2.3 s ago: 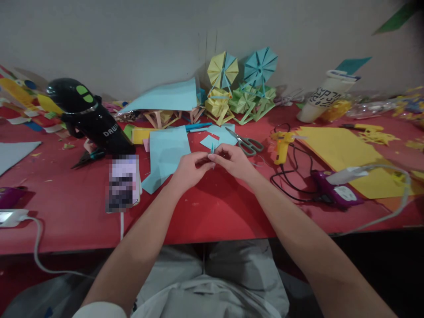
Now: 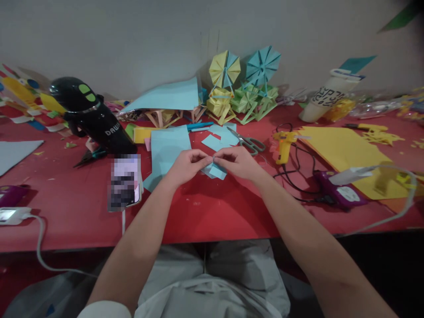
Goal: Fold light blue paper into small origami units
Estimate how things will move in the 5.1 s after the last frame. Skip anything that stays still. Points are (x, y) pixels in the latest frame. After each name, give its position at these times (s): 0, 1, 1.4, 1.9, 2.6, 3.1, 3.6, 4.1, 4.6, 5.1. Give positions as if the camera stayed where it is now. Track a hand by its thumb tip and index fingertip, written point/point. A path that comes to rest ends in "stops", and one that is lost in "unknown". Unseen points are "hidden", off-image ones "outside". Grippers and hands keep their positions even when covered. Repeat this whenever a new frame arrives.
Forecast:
small folded light blue origami unit: (215, 170) (216, 167) (219, 169) (220, 164) (208, 158) stops
left hand: (215, 159)/(211, 164) (213, 161)/(211, 167) (215, 164)/(213, 168) (215, 161)/(213, 159) (204, 153)/(204, 154) (207, 155)/(207, 156) stops
right hand: (213, 160)/(212, 164) (214, 156)/(213, 163) (215, 157)/(216, 163) (217, 151)/(221, 158) (214, 154)/(215, 156) (211, 158)/(213, 159) (214, 154)/(216, 156) (213, 154)/(216, 157) (213, 155)/(215, 158) (211, 157)/(210, 157)

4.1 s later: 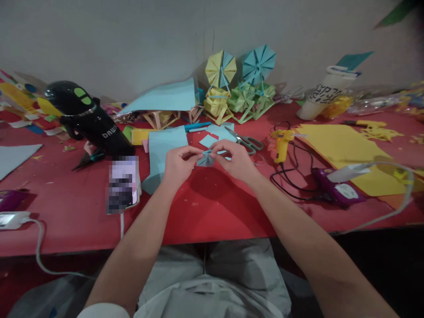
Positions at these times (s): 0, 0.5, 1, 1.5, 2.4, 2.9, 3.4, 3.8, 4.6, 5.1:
small folded light blue origami unit: (206, 159) (205, 160) (206, 161) (206, 163) (201, 152) (202, 151) (202, 153) (204, 153) stops
left hand: (204, 155)/(203, 153) (206, 157)/(203, 153) (206, 157)/(206, 154) (201, 157)/(204, 158) (201, 158)/(198, 142) (200, 158)/(201, 142) (200, 159)/(203, 146) (204, 155)/(207, 148) (204, 151)/(206, 150) (202, 153)/(205, 154)
right hand: (210, 154)/(213, 157) (210, 155)/(212, 158) (208, 157)/(207, 158) (208, 158)/(206, 160) (207, 159)/(209, 147) (210, 155)/(210, 145) (209, 154)/(211, 152) (209, 153)/(211, 154) (208, 154)/(210, 155) (206, 157)/(207, 152)

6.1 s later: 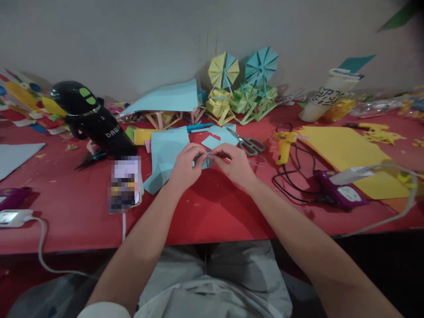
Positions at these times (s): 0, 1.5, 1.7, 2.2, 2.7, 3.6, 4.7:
small folded light blue origami unit: (207, 160) (209, 157) (209, 156) (208, 156) (209, 154) (212, 175) (219, 169)
left hand: (205, 155)/(208, 157) (206, 155)/(206, 152) (207, 155)/(205, 153) (198, 154)/(202, 154) (199, 151)/(199, 151) (210, 170)/(208, 166) (214, 164)/(211, 164)
right hand: (210, 157)/(211, 158) (215, 153)/(214, 157) (215, 153)/(215, 157) (214, 154)/(214, 158) (217, 148)/(215, 149) (216, 169)/(216, 173) (217, 156)/(222, 165)

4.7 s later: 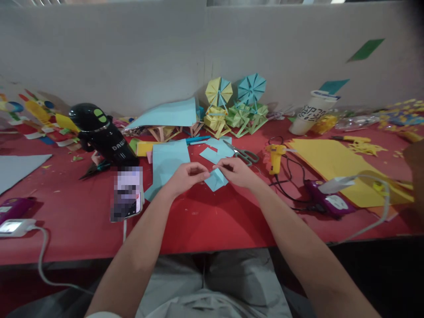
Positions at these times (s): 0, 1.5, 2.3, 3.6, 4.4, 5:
small folded light blue origami unit: (216, 179) (205, 174) (218, 149) hidden (219, 144) (219, 144)
large light blue paper sheet: (170, 163) (170, 163) (171, 163) (210, 165) (208, 171) (202, 171)
left hand: (211, 174)/(208, 175) (203, 167)/(197, 172) (188, 168)/(187, 159) (211, 172)/(213, 162) (191, 152)/(193, 155) (192, 161)/(186, 157)
right hand: (214, 167)/(219, 175) (207, 170)/(207, 171) (219, 153)/(221, 162) (216, 159)/(216, 160) (221, 166)/(208, 159) (218, 187)/(199, 165)

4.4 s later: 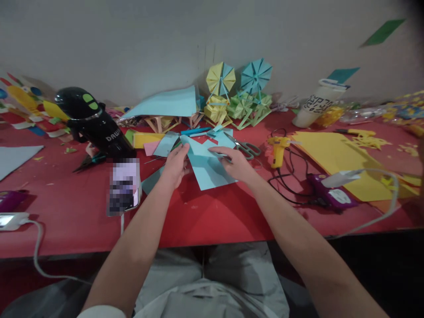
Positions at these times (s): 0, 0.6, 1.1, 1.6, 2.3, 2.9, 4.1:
large light blue paper sheet: (209, 163) (202, 163) (201, 158) (208, 144) (210, 166) (205, 167) (206, 173)
left hand: (191, 144)/(192, 147) (192, 153)/(186, 149) (191, 152)/(187, 149) (201, 149)/(192, 147) (203, 159)/(200, 153) (195, 156)/(196, 144) (193, 146)/(187, 145)
right hand: (222, 159)/(208, 152) (219, 180)/(199, 157) (216, 168)/(201, 156) (216, 153)/(223, 159) (214, 163)/(213, 158) (209, 171)/(211, 167) (209, 158)/(209, 157)

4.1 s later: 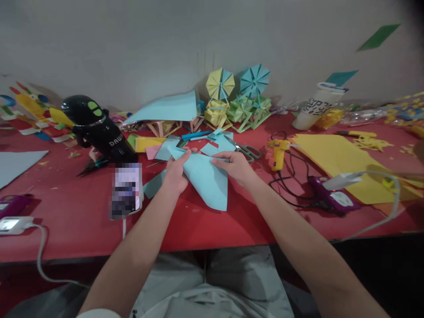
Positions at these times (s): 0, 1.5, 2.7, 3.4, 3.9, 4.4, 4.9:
left hand: (194, 150)/(188, 149) (191, 146)/(188, 147) (179, 143)/(177, 145) (180, 143)/(178, 145) (205, 157)/(196, 151) (205, 158)/(194, 154) (207, 158)/(195, 155)
right hand: (209, 162)/(210, 160) (214, 161)/(216, 163) (218, 160)/(218, 162) (217, 160)/(220, 165) (216, 158)/(219, 163) (211, 164)/(212, 163) (212, 161)/(214, 165)

